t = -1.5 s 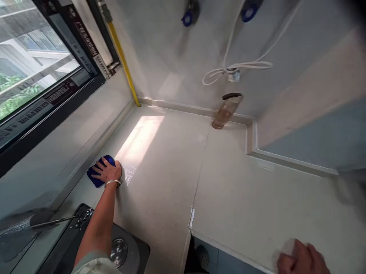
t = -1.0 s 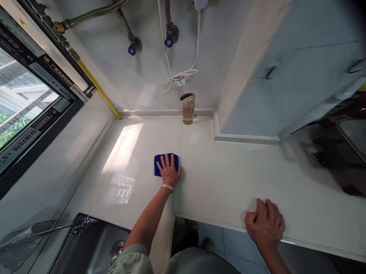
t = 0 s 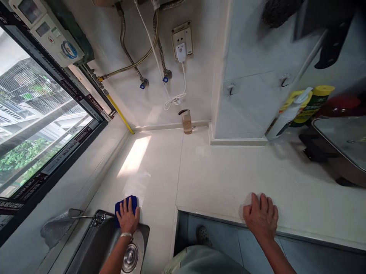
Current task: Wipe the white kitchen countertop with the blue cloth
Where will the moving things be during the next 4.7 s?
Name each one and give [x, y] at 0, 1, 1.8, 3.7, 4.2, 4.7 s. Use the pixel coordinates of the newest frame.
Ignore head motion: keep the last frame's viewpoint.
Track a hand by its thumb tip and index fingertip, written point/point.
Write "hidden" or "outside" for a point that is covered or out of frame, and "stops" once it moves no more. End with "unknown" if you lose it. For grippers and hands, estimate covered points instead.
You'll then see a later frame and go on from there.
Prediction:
blue cloth: [126, 207] [200, 144] [198, 155] [275, 154] [318, 202] outside
left hand: [137, 209]/[132, 199] [210, 148]/[209, 140] [210, 160]/[206, 150] [196, 186]/[187, 174] unknown
right hand: [250, 207]/[254, 195] [251, 201]/[252, 185] [246, 201]/[253, 185] [263, 158]/[267, 149] [302, 208]/[303, 191] outside

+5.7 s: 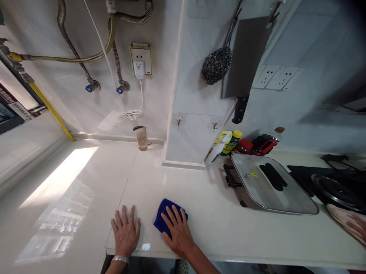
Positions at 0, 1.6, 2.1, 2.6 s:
blue cloth: [170, 217] [153, 158] [154, 154] [153, 191]
right hand: [166, 231]/[163, 213] [150, 166]/[148, 156] [149, 164]/[149, 153] [148, 208]/[143, 190]

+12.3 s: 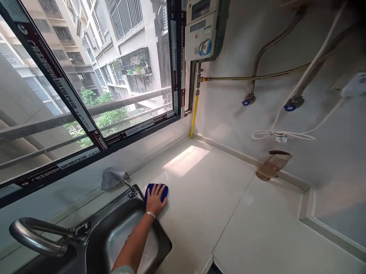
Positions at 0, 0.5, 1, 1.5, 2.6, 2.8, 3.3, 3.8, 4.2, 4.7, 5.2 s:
blue cloth: [156, 193] [138, 177] [159, 173] [222, 226] [177, 205] [175, 201] [241, 231] [229, 228] [191, 266] outside [203, 258]
left hand: [165, 198]/[164, 185] [148, 170]/[141, 168] [170, 172]/[163, 165] [238, 243]/[237, 221] [186, 213]/[188, 199] [186, 205]/[182, 191] [256, 250]/[257, 227] [240, 248]/[245, 229] [202, 270]/[201, 246] outside/[207, 257] [213, 266]/[219, 240]

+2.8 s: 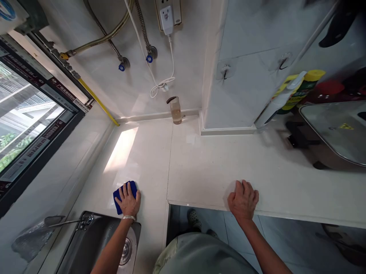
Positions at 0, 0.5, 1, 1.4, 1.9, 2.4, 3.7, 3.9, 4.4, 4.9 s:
blue cloth: [125, 197] [176, 174] [169, 180] [157, 229] [161, 235] [162, 216] [148, 207] [158, 179] [241, 173] [247, 173]
left hand: [137, 191]/[129, 183] [188, 178]/[182, 164] [180, 185]/[177, 171] [165, 223]/[158, 210] [170, 229]/[164, 212] [171, 212]/[167, 193] [152, 195]/[143, 189] [165, 170]/[158, 164] [257, 177]/[257, 162] [192, 178]/[186, 168]
right hand: [234, 193]/[238, 182] [234, 192]/[238, 180] [237, 193]/[239, 181] [249, 203]/[245, 189] [251, 204]/[248, 191] [250, 204]/[248, 190] [249, 204]/[244, 187] [249, 203]/[242, 186] [270, 198]/[262, 188] [230, 174]/[229, 162]

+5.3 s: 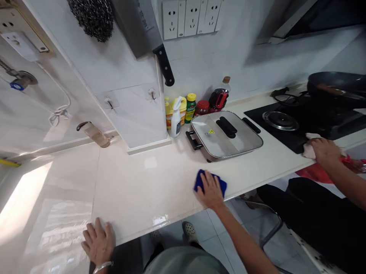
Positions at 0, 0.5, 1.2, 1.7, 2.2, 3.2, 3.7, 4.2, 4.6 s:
blue cloth: [210, 184] [210, 187] [164, 212] [228, 191] [184, 163] [160, 193] [158, 194] stops
left hand: [105, 224]/[96, 220] [104, 224]/[95, 221] [103, 226]/[96, 222] [103, 228]/[95, 223] [101, 228]/[94, 224] [89, 232]/[93, 229] [57, 226]/[74, 233] [59, 224]/[76, 230] [57, 228]/[84, 209]
right hand: [200, 187]/[202, 174] [199, 191]/[200, 177] [156, 229]/[149, 211] [220, 196]/[216, 182] [177, 167]/[176, 157] [154, 202]/[151, 188] [155, 202]/[155, 187] stops

